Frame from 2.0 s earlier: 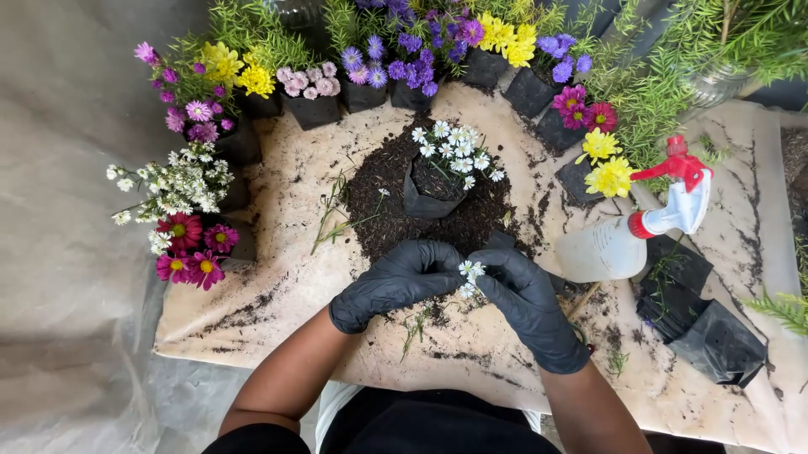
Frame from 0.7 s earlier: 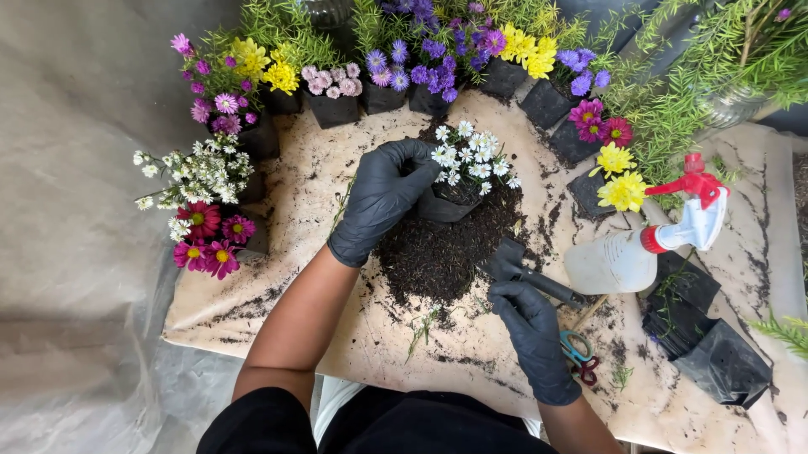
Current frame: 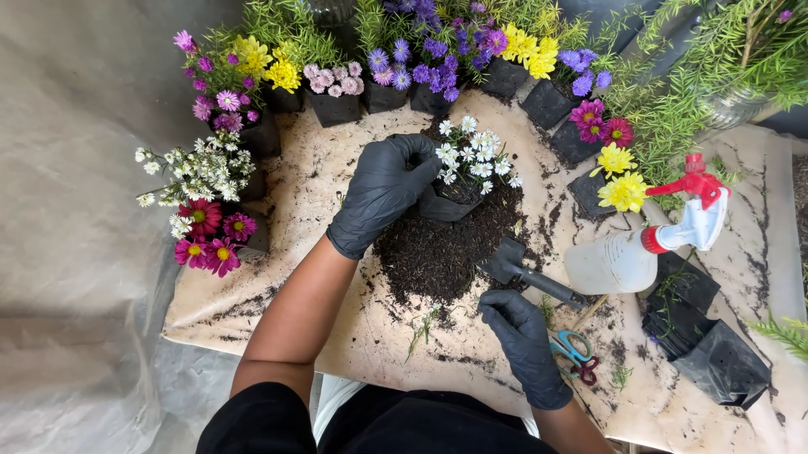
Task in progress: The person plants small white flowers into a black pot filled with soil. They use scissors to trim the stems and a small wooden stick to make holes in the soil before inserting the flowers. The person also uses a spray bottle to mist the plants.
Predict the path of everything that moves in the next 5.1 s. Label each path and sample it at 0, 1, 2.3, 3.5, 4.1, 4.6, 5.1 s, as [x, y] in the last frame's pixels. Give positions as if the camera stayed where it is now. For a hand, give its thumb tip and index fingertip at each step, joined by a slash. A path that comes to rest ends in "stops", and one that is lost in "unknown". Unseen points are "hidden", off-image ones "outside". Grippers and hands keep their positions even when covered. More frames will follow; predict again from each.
slender white flower sprig with small buds: [422, 329] [422, 329] [422, 329] [491, 273] [501, 257] [508, 263] [518, 265]
left hand: [434, 164]/[433, 173] [435, 167]/[437, 172] [432, 171]/[435, 177] [456, 253]/[469, 239] [476, 283]/[482, 272] [490, 289]/[490, 270] [480, 281]/[483, 271]
right hand: [485, 310]/[482, 301] [484, 312]/[477, 302] [487, 311]/[481, 302] [512, 273]/[504, 261] [524, 268]/[540, 243] [505, 274]/[500, 259] [508, 272]/[503, 260]

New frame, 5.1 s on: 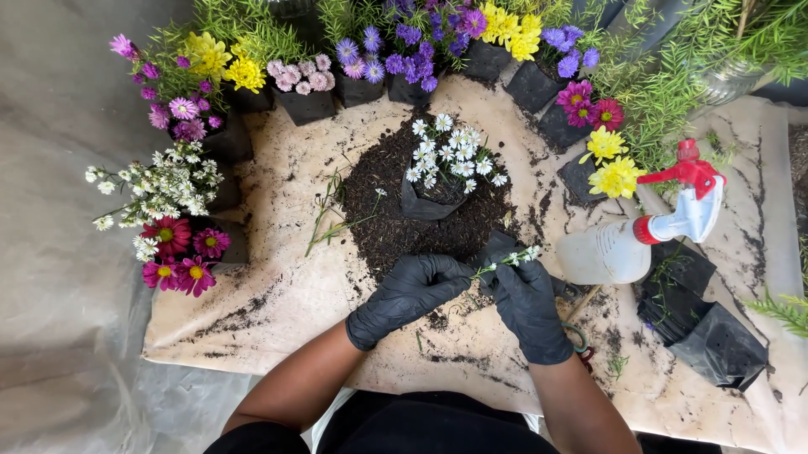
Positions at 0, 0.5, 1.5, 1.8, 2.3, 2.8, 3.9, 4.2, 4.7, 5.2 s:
slender white flower sprig with small buds: [508, 261] [507, 259] [503, 260] [509, 257] [511, 262] [511, 262] [474, 254] [467, 244] [483, 252] [473, 248]
right hand: [498, 268]/[493, 255] [503, 262]/[488, 255] [499, 271]/[495, 257] [514, 262]/[506, 254] [505, 270]/[499, 257] [478, 278]/[480, 262] [471, 284]/[474, 278] [470, 282]/[473, 270] [469, 285]/[473, 277] [469, 292]/[474, 284]

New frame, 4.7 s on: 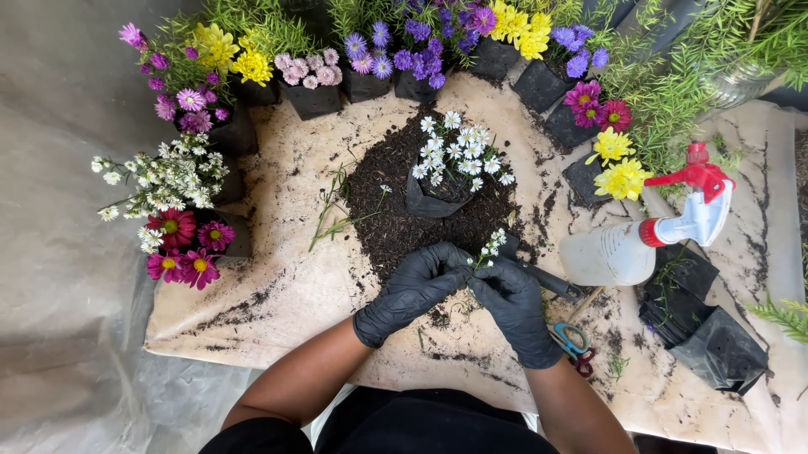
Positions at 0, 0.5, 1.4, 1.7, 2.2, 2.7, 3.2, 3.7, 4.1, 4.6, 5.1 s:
slender white flower sprig with small buds: [487, 251] [477, 246] [493, 260] [489, 254] [487, 255] [490, 256] [492, 255] [496, 259] [479, 243] [477, 243] [472, 243]
left hand: [469, 273]/[470, 265] [463, 273]/[466, 263] [474, 288]/[474, 276] [468, 279]/[471, 268] [470, 278]/[473, 259] [470, 280]/[473, 262] [472, 281]/[472, 267] [470, 280]/[472, 266] [460, 266]/[460, 250] [453, 259]/[453, 248] [447, 255]/[448, 248]
right hand: [472, 283]/[476, 275] [471, 291]/[477, 283] [485, 274]/[486, 260] [499, 271]/[496, 255] [495, 274]/[492, 261] [500, 274]/[496, 264] [504, 269]/[498, 260] [493, 265]/[486, 254] [491, 265]/[490, 244] [481, 249]/[478, 238] [469, 248]/[473, 232]

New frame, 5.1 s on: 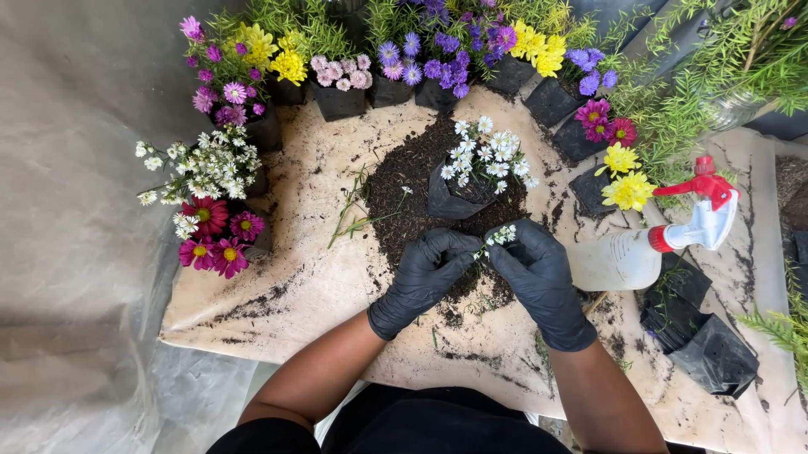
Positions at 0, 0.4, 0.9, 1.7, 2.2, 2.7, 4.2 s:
slender white flower sprig with small buds: [496, 241] [514, 221] [510, 176] [513, 162] [512, 157] [510, 156] [522, 163]
left hand: [473, 252]/[474, 245] [461, 236]/[465, 229] [449, 230]/[454, 221] [449, 230]/[454, 223] [450, 231]/[454, 224] [450, 232]/[454, 221] [453, 239]/[458, 230]
right hand: [492, 246]/[496, 232] [508, 224]/[502, 211] [502, 178]/[503, 165] [501, 172]/[508, 181] [499, 168]/[507, 178] [491, 169]/[499, 176] [523, 239]/[522, 228]

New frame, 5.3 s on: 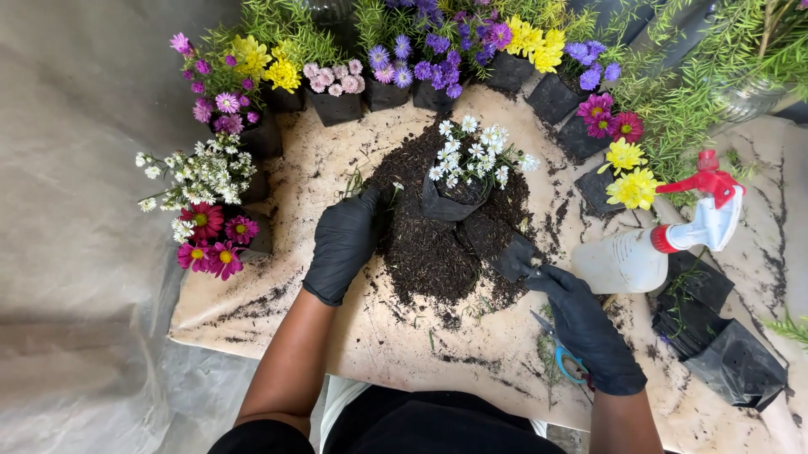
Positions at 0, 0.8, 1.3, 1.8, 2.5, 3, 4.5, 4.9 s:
stem with a single white flower: [393, 197] [365, 201] [401, 211] [433, 253] [440, 259] [452, 260] [528, 257] [532, 255]
blue-handled scissors: [561, 351] [567, 347] [574, 344] [501, 335] [494, 325] [499, 327] [524, 330] [524, 330]
leafy green stem piece: [355, 189] [411, 226] [467, 232] [508, 236] [515, 237] [534, 248] [470, 326] [470, 326]
left hand: [386, 220]/[375, 199] [368, 229]/[353, 218] [420, 242]/[409, 225] [451, 271]/[438, 262] [462, 276]/[454, 253] [473, 273]/[470, 257] [498, 281]/[508, 272] [503, 287]/[508, 267]
right hand: [544, 292]/[526, 274] [575, 353]/[578, 346] [575, 354]/[572, 336] [509, 357]/[480, 345] [492, 334]/[475, 317] [498, 334]/[481, 320] [519, 260]/[517, 257] [522, 258]/[521, 251]

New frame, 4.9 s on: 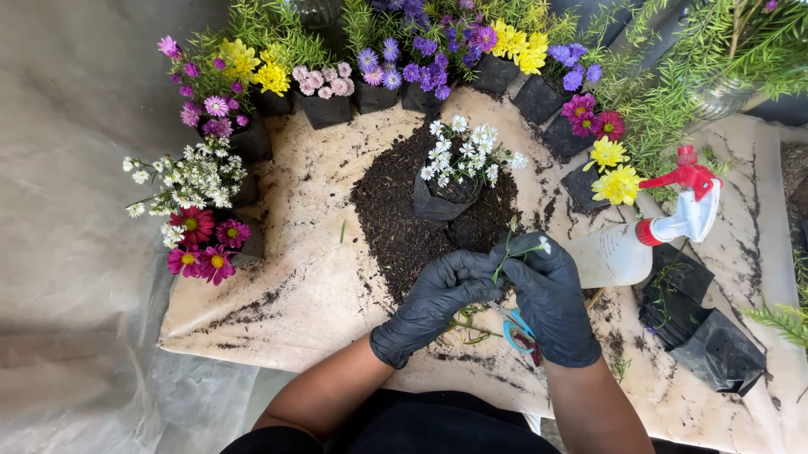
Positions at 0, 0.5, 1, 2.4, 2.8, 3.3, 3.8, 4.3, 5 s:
stem with a single white flower: [520, 252] [519, 253] [501, 248] [511, 243] [507, 246] [503, 243] [501, 227] [494, 207] [501, 196]
left hand: [494, 284]/[497, 264] [495, 279]/[495, 260] [491, 266]/[493, 259] [486, 271]/[490, 259] [486, 263]/[488, 254] [477, 264]/[479, 256] [469, 259]/[472, 250] [480, 264]/[480, 265] [476, 262]/[480, 268]
right hand: [511, 256]/[510, 249] [507, 255]/[514, 242] [504, 253]/[510, 242] [509, 250]/[513, 238] [502, 256]/[506, 234] [492, 246]/[499, 233] [491, 231]/[499, 221] [485, 214]/[490, 199] [486, 193]/[488, 182]

